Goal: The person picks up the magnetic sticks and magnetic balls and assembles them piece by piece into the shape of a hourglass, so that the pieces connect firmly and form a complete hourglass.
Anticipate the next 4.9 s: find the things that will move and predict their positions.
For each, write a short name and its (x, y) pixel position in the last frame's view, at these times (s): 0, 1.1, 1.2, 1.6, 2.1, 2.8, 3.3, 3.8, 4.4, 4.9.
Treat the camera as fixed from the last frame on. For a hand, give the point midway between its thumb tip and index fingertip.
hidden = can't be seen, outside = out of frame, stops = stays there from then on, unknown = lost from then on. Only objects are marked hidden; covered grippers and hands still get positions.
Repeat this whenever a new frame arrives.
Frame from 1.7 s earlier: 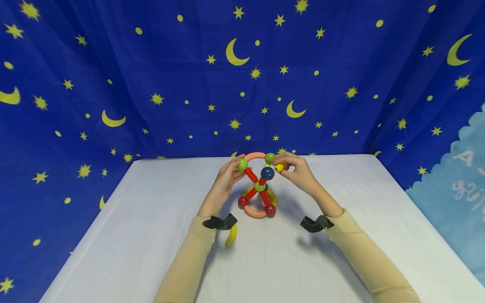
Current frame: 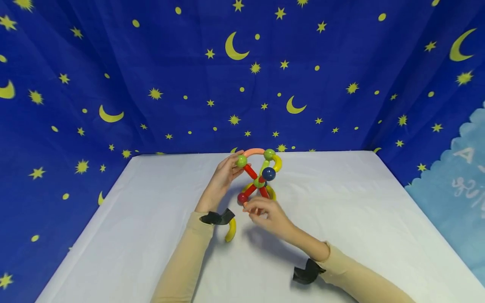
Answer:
yellow curved magnetic stick: (232, 231) (241, 221) (243, 208) (249, 170) (251, 167) (256, 169) (254, 168) (253, 168) (251, 170) (252, 172)
right hand: (246, 212) (237, 222) (242, 210) (249, 173) (251, 169) (252, 169) (256, 172) (252, 174) (250, 176) (267, 160)

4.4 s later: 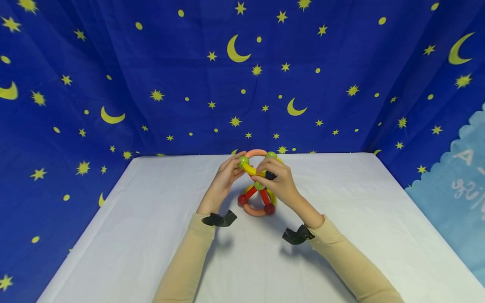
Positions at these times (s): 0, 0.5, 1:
right hand: (252, 177) (269, 162) (270, 161)

